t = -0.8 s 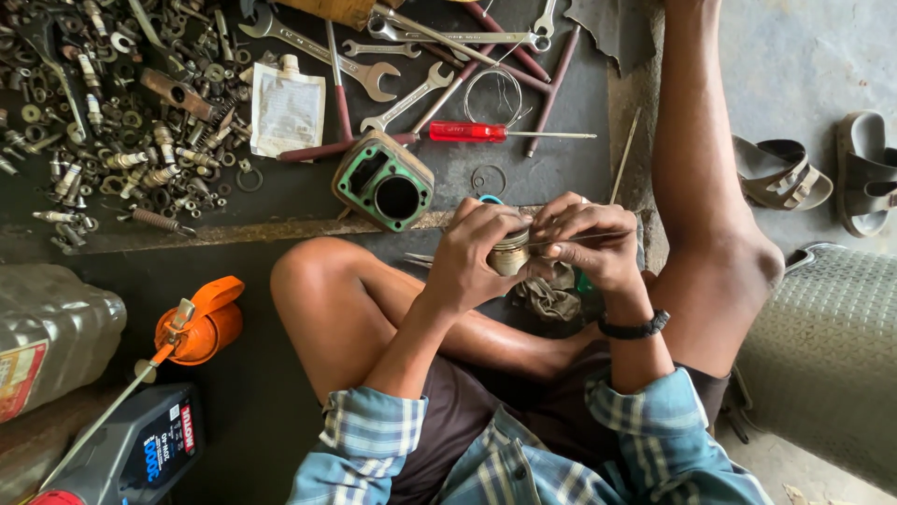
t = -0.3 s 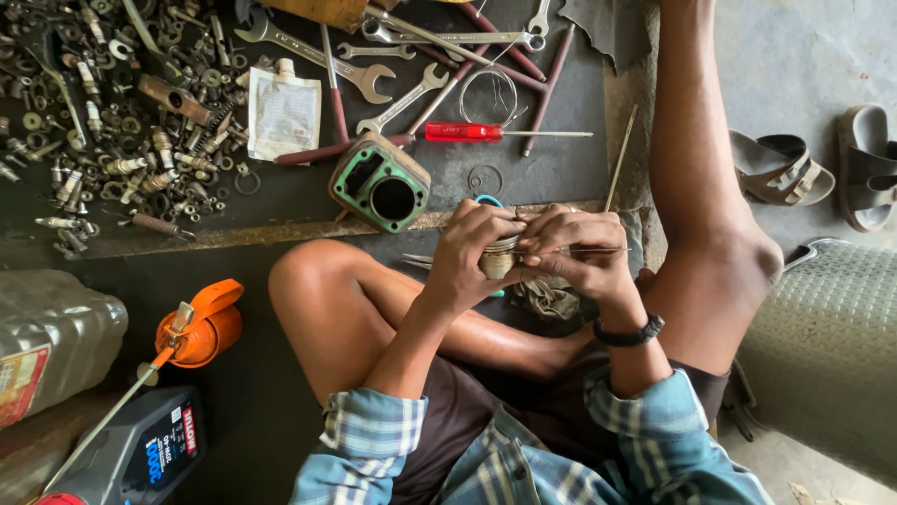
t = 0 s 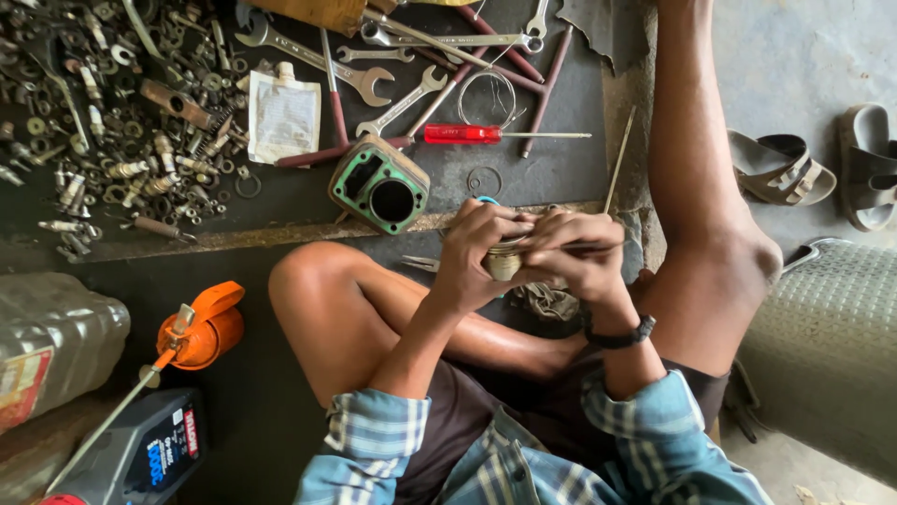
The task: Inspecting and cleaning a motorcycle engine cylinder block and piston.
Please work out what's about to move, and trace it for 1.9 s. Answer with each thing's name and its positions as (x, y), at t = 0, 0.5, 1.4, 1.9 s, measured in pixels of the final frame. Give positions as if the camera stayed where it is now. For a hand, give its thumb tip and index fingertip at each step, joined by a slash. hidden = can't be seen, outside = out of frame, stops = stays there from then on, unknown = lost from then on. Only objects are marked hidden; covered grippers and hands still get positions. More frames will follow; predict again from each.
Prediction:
thin flat metal blade: (563, 247) (570, 244) (581, 258) (581, 262)
right hand: (534, 258)/(540, 254) (545, 256)/(558, 249) (545, 262)/(553, 250) (535, 268)/(547, 257)

